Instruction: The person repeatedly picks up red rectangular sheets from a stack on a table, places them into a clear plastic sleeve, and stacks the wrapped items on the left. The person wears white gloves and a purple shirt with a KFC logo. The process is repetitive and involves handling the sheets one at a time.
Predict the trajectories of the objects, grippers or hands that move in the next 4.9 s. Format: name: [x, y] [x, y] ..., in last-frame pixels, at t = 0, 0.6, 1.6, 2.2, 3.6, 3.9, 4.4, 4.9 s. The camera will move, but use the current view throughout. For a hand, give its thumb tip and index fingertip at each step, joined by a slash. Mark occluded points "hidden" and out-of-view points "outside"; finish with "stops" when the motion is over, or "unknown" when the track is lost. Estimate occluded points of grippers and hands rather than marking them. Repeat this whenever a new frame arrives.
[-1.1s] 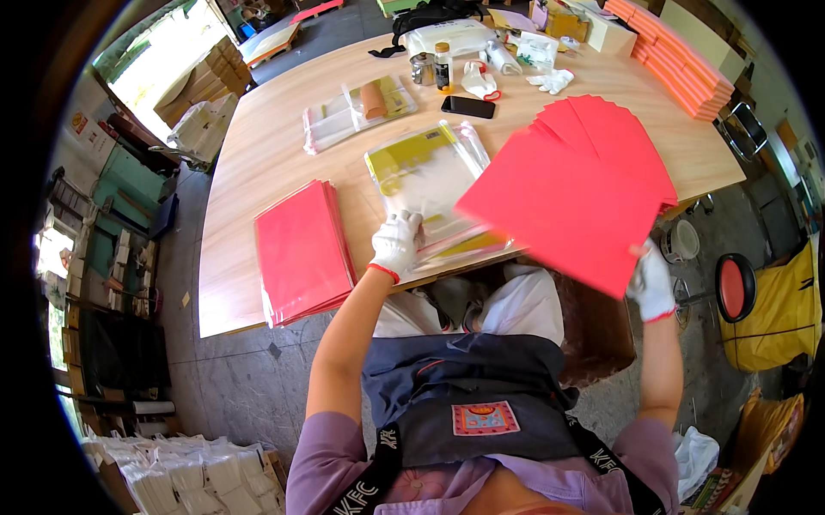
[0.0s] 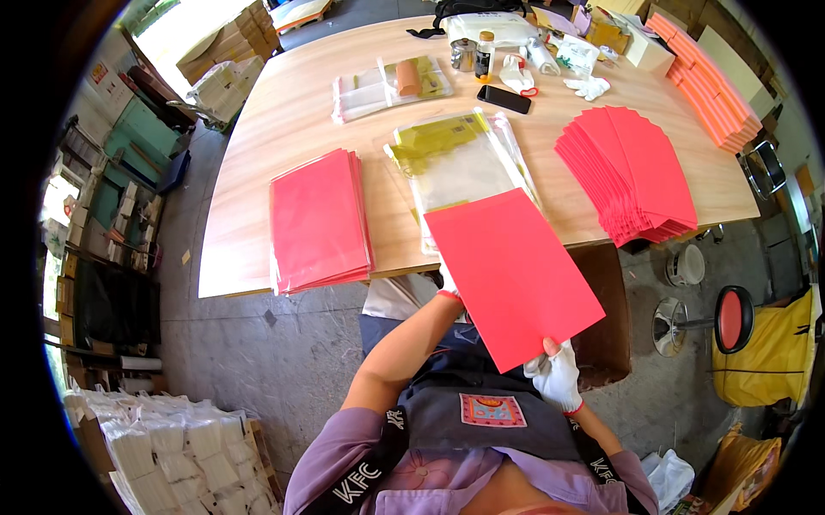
red rectangular sheet: [512, 276] [465, 200] [458, 209] [452, 220] [321, 219] stops
clear plastic sleeve: [462, 180] [465, 201] [458, 210] [452, 220] [321, 219] stops
left hand: [470, 239]/[464, 232] [476, 281]/[479, 276] [427, 288]/[427, 283] [427, 285]/[420, 284] [286, 277]/[282, 267] [286, 276]/[282, 269] [338, 294]/[332, 284] [443, 317]/[450, 304]
right hand: [549, 339]/[541, 333] [502, 274]/[490, 266] [618, 342]/[620, 342] [515, 268]/[526, 266] [365, 252]/[374, 263] [378, 261]/[391, 275] [459, 327]/[454, 332] [465, 337]/[460, 341]

